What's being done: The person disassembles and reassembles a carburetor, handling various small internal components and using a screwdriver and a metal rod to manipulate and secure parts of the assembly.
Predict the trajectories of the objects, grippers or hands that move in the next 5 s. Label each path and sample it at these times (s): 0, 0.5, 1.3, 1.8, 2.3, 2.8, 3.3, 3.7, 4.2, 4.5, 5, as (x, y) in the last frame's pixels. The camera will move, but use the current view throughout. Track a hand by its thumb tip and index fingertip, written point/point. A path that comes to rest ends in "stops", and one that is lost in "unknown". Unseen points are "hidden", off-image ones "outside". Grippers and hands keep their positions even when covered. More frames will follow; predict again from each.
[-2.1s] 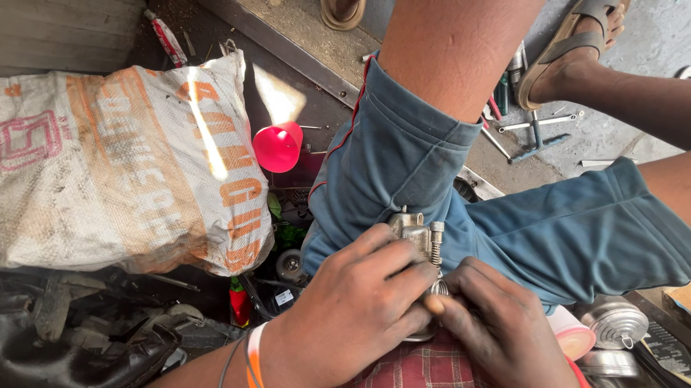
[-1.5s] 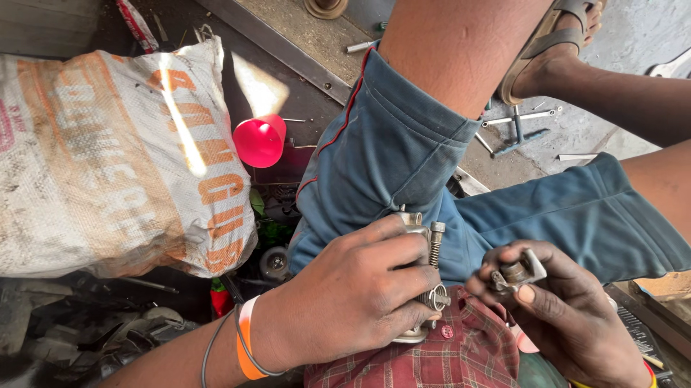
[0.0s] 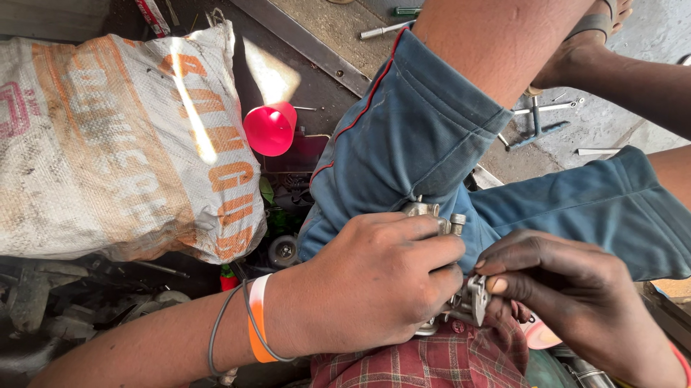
metal carburetor body: (432, 262) (427, 256) (429, 250) (428, 249) (427, 248) (432, 248) (432, 249) (428, 248) stops
small metal throttle lever bracket: (473, 300) (474, 295) (500, 297) (500, 305) (494, 304) (497, 294) (517, 304) (523, 310) (542, 316) (537, 315) (519, 312)
left hand: (430, 300)/(433, 287) (432, 292)/(434, 277) (434, 295)/(422, 285) (443, 291)/(420, 286) (446, 287)/(423, 283) (452, 289)/(440, 279) (454, 310)/(428, 290) (455, 295)/(426, 286) (451, 290)/(430, 287) (457, 310)/(442, 287) (453, 297)/(443, 279)
right hand: (498, 287)/(487, 273) (496, 289)/(486, 269) (516, 320)/(517, 265) (503, 338)/(518, 272) (492, 336)/(501, 277) (499, 323)/(492, 300) (518, 339)/(530, 277) (513, 336)/(539, 285) (525, 345)/(526, 312) (529, 339)/(544, 290) (514, 327)/(531, 294)

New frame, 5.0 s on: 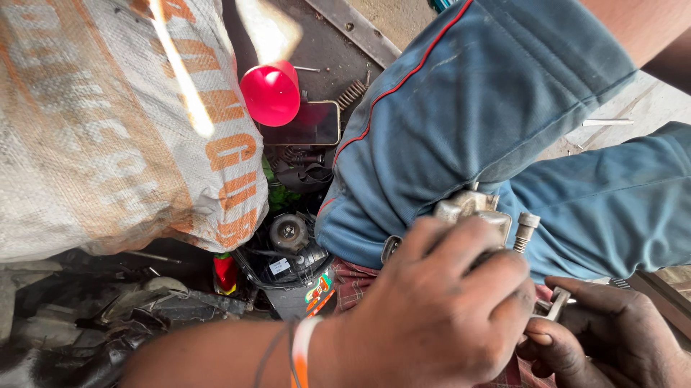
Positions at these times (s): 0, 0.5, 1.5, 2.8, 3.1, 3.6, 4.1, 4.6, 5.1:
metal carburetor body: (482, 248) (483, 260) (484, 273) (485, 280) (489, 280) (482, 284) (482, 277) (481, 272) (474, 273)
small metal throttle lever bracket: (554, 306) (536, 328) (446, 345) (418, 347) (464, 345) (471, 343) (473, 341) (467, 342) (473, 327)
left hand: (514, 314)/(499, 291) (499, 342)/(483, 312) (438, 322)/(494, 302) (441, 322)/(491, 304) (457, 332)/(508, 308) (449, 326)/(494, 315) (466, 322)/(511, 302) (458, 342)/(498, 303) (490, 378)/(479, 316)
right hand: (550, 323)/(565, 287) (523, 340)/(554, 277) (490, 339)/(471, 294) (449, 342)/(449, 298) (470, 340)/(469, 294) (480, 343)/(476, 297) (489, 346)/(484, 301) (473, 369)/(472, 308) (473, 356)/(484, 319)

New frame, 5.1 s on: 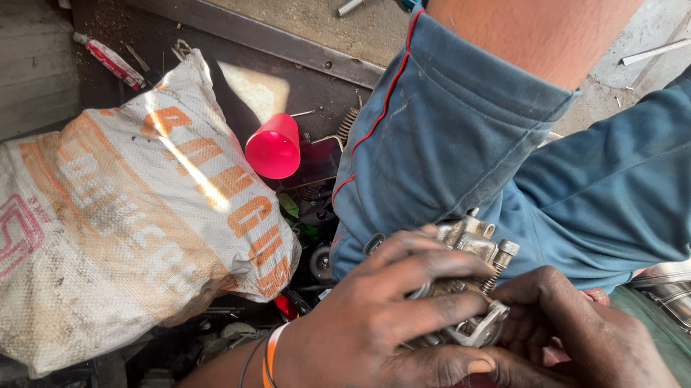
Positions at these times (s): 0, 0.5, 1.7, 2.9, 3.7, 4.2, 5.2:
metal carburetor body: (459, 280) (422, 279) outside outside outside outside outside
small metal throttle lever bracket: (483, 325) (438, 325) outside outside outside outside hidden
left hand: (477, 387)/(474, 320) (409, 368)/(355, 207) outside outside outside outside outside
right hand: (498, 350)/(506, 309) (476, 325)/(511, 208) outside outside outside outside outside

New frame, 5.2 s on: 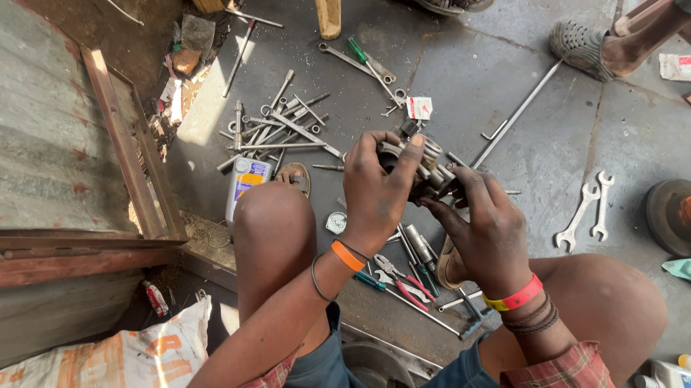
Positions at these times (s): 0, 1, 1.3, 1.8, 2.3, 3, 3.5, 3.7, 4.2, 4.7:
metal carburetor body: (416, 170) (424, 152) (424, 167) (423, 179) (220, 148) (170, 157) (185, 130) (213, 117) (226, 79) (314, 89)
small metal throttle lever bracket: hidden hidden hidden hidden hidden (107, 165) (138, 128) (164, 109) (170, 84) (305, 78)
steel T-handle socket wrench: (391, 238) (391, 238) (391, 238) (391, 238) (391, 238) (391, 238) (391, 238) (365, 249) (433, 207) (572, 279)
left hand: (420, 142)/(398, 148) (411, 130)/(398, 135) (408, 137)/(398, 143) (399, 148)/(408, 138) (165, 129)/(210, 118) (100, 174)/(152, 146) (135, 134)/(175, 109) (163, 127)/(194, 98) (167, 87)/(218, 41) (267, 84)/(288, 65)
right hand: (425, 205)/(453, 165) (432, 209)/(446, 198) (445, 201)/(473, 164) (456, 188)/(465, 154) (422, 262)/(423, 250) (365, 237)/(372, 236) (351, 227)/(358, 229) (349, 223)/(354, 226) (417, 205)/(414, 215) (534, 262)/(481, 228)

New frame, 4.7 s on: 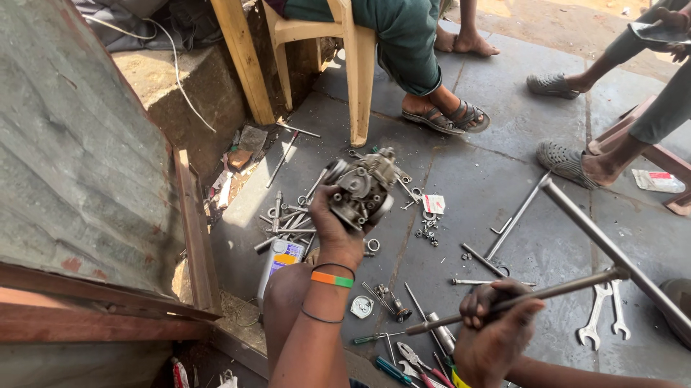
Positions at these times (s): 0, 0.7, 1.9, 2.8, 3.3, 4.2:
metal carburetor body: (362, 189) (350, 195) (386, 211) (393, 217) (394, 215) (400, 213)
small metal throttle lever bracket: (355, 182) (336, 184) (407, 218) (409, 213) (406, 206) (422, 210)
steel T-handle socket wrench: (561, 288) (458, 297) (419, 292) (398, 280) (402, 281) (422, 285)
left hand: (331, 186)/(342, 174) (317, 185)/(342, 184) (368, 199)/(370, 176) (372, 201)/(371, 192) (367, 197)/(374, 188) (381, 202)/(377, 189)
right hand: (543, 307)/(498, 287) (477, 323)/(464, 298) (458, 272)/(449, 261) (451, 262)/(435, 250) (457, 258)/(439, 248) (488, 274)/(465, 254)

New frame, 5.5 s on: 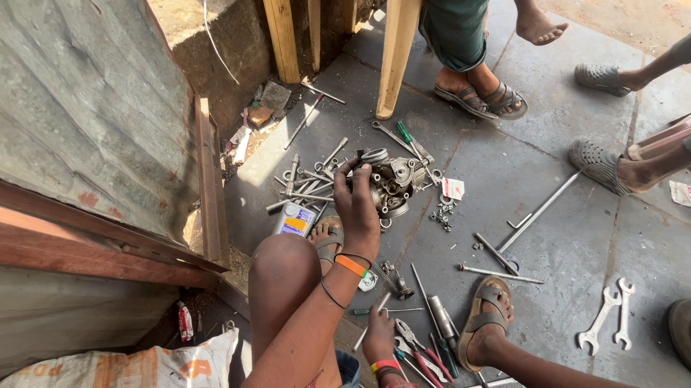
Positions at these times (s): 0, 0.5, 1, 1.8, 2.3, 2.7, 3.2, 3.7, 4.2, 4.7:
metal carburetor body: (389, 183) (395, 183) (418, 202) (421, 239) (427, 226) (436, 227) (436, 233) (442, 230) (425, 221) (424, 226)
steel T-handle socket wrench: (376, 321) (379, 362) stops
left hand: (362, 166)/(361, 160) (386, 167)/(375, 158) (429, 196)/(409, 168) (430, 228)/(414, 205) (446, 229)/(424, 210) (451, 236)/(430, 214) (456, 246)/(435, 217) (453, 237)/(430, 218) (427, 213)/(406, 206) (439, 222)/(414, 209)
right hand: (367, 316)/(369, 316) (373, 287)/(371, 286) (417, 246)/(446, 222) (413, 257)/(434, 267) (445, 256)/(431, 271) (458, 262)/(425, 271) (460, 266)/(425, 265) (455, 269)/(420, 274) (452, 264)/(468, 257) (430, 262)/(457, 245)

